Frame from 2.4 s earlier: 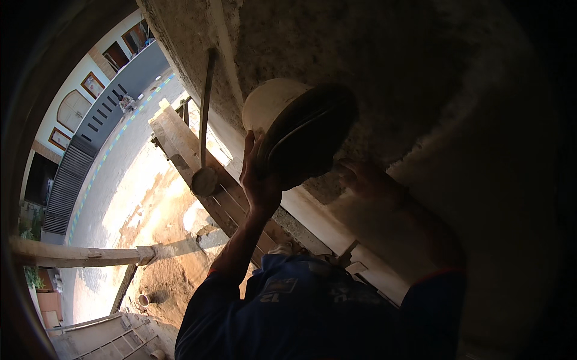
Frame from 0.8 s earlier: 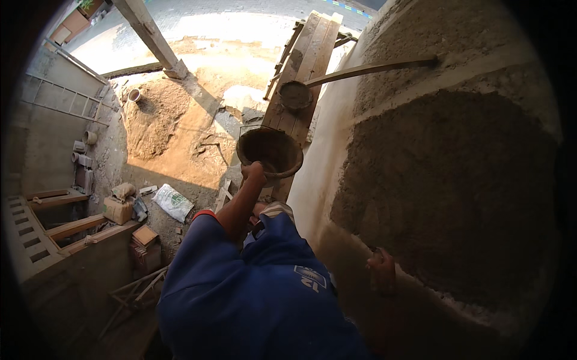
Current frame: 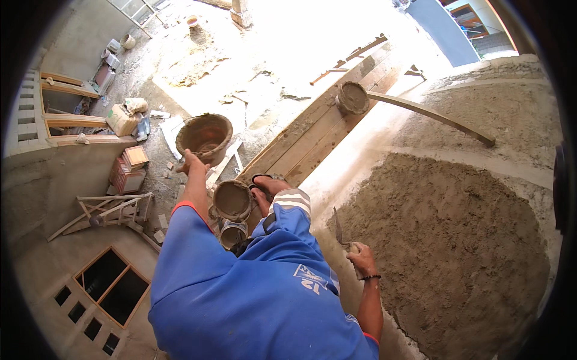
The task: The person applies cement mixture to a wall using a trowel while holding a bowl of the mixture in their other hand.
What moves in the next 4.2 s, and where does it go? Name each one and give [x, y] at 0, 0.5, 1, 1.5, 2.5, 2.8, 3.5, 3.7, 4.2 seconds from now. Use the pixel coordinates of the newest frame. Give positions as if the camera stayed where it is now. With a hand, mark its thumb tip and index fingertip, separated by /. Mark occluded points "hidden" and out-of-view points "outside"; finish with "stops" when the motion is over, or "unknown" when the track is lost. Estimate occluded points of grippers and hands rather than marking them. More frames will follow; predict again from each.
trowel with wooden handle: [340, 234] [347, 229] [284, 265] [228, 226] [252, 210] [218, 207] [216, 217] [216, 216] [221, 211]
left hand: [192, 150]/[183, 166] [259, 155]/[252, 146] [311, 137]/[309, 125] [345, 160]/[352, 161] [348, 209]/[352, 205] [305, 211]/[309, 210] [234, 192]/[232, 199] [230, 182]/[226, 190] [231, 185]/[226, 189]
right hand: [349, 255]/[351, 248] [352, 252]/[352, 254] [260, 269]/[259, 267] [217, 217]/[213, 213] [239, 198]/[238, 200] [224, 198]/[220, 198] [208, 214]/[208, 215] stops

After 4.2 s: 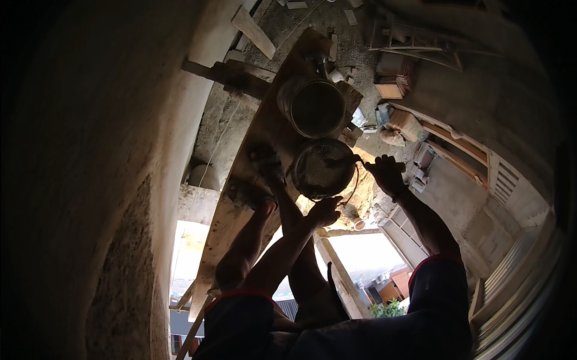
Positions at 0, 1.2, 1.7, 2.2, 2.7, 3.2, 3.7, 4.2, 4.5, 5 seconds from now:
bucket of cement mixture: [323, 168] [235, 236] [205, 268] [235, 265] [239, 229] [247, 229] stops
trowel with wooden handle: [347, 160] [403, 196] [406, 166] [410, 94] [359, 70] [232, 197] [225, 224] [237, 225] [242, 224] [228, 227]
left hand: [338, 213]/[340, 196] [263, 265]/[258, 266] [205, 294]/[211, 292] [236, 284]/[243, 282] [251, 234]/[252, 232] [282, 221]/[289, 218] [265, 198]/[261, 188] [240, 207]/[238, 195] [239, 212]/[238, 200] [239, 206]/[240, 197]
right hand: [374, 168]/[366, 163] [405, 238]/[409, 224] [416, 204]/[417, 192] [434, 111]/[436, 108] [408, 68]/[392, 56] [246, 189]/[232, 183] [232, 220]/[231, 215] [237, 218]/[234, 217] [241, 217]/[238, 216] [225, 222]/[222, 219]

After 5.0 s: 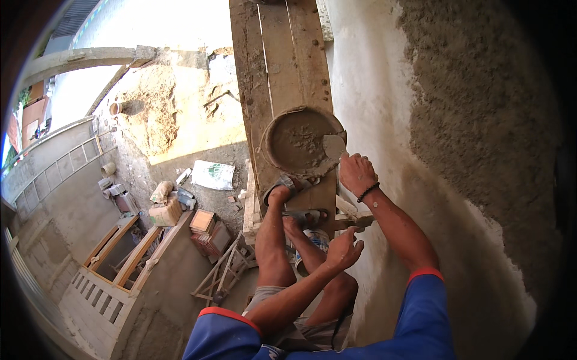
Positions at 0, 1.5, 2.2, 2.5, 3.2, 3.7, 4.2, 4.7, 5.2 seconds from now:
trowel with wooden handle: [335, 148] [548, 255] hidden hidden [403, 293] [454, 346] [444, 296] [350, 204] [322, 146]
left hand: [360, 242]/[353, 229] [323, 211]/[323, 194] [243, 211]/[241, 199] [217, 229]/[215, 219] [233, 227]/[236, 220] [369, 276]/[379, 267] [352, 269]/[342, 230] [299, 239]/[297, 229] [341, 251]/[336, 239]
right hand: [347, 167]/[349, 164] [509, 310]/[535, 284] unknown

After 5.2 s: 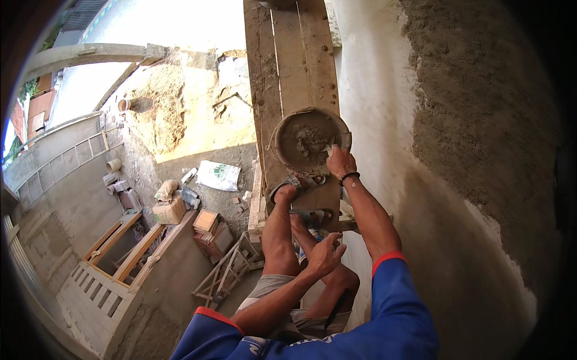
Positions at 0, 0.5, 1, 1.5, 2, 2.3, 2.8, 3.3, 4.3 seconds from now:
trowel with wooden handle: [328, 147] [316, 148] [410, 203] hidden hidden hidden [384, 260] [334, 156] [326, 152]
left hand: [345, 247]/[339, 236] [344, 247]/[339, 235] [332, 240]/[333, 228] [324, 204]/[326, 189] [282, 213]/[276, 211] [265, 201]/[263, 192] [311, 241]/[311, 232] [337, 254]/[334, 243] [334, 246]/[332, 234]
right hand: [331, 157]/[334, 152] [331, 170]/[335, 161] [410, 257]/[428, 234] unknown

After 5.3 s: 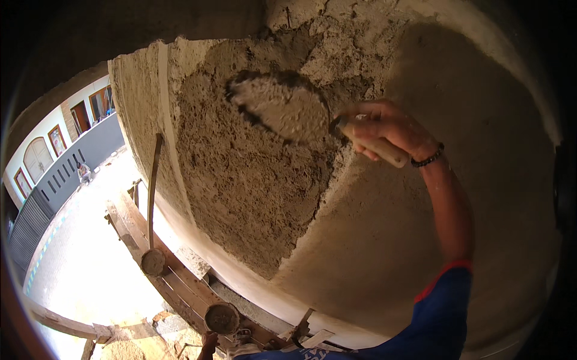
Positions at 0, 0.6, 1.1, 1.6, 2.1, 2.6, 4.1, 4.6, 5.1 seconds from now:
trowel with wooden handle: [296, 112] [304, 196] [305, 130] [353, 53] [256, 1] [282, 180] [328, 162] [342, 127] [247, 153]
left hand: [214, 334]/[213, 335] [208, 340]/[209, 340] [201, 345]/[202, 344] [201, 332]/[201, 331] [198, 348]/[200, 349] [204, 359]/outside [200, 337]/[201, 336] [206, 337]/[207, 337] [201, 338]/[203, 339]
right hand: [356, 127]/[339, 117] [343, 209]/[338, 187] [336, 147]/[334, 128] [399, 86]/[394, 59] [326, 50]/[292, 40] [303, 195]/[297, 176] [358, 178]/[356, 161] [381, 147]/[378, 127] [367, 157]/[342, 104]

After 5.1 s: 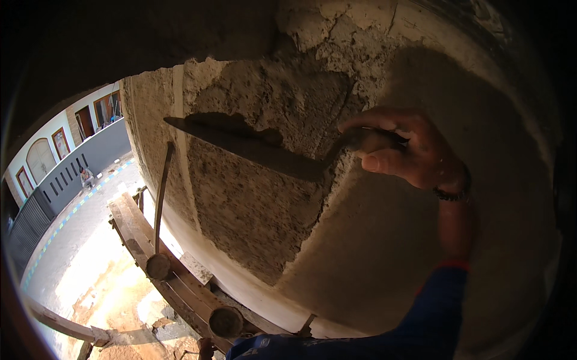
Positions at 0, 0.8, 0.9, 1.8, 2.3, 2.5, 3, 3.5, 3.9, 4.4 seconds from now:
bucket of cement mixture: [225, 322] [225, 322] [225, 322] [225, 322] [232, 330] [231, 330] [229, 328] [228, 329] [246, 329] [247, 315]
trowel with wooden handle: [275, 155] [294, 280] [290, 303] [258, 292] [246, 308] [257, 324] [231, 300] [230, 304] [266, 308] [277, 290]
left hand: [208, 337]/[209, 338] [209, 340]/[208, 340] [211, 341]/[202, 338] [243, 338]/[242, 341] [240, 340]/[244, 342] [240, 341]/[244, 343] [242, 337]/[243, 338] [233, 340]/[230, 341] [238, 342]/[235, 339] [236, 333]/[231, 327]
right hand: [364, 159]/[346, 119] [315, 293]/[313, 285] [309, 312]/[310, 307] [263, 308]/[265, 305] [254, 319]/[257, 316] [264, 334]/[266, 330] [240, 313]/[239, 308] [239, 314]/[240, 310] [268, 322]/[270, 320] [278, 312]/[278, 310]

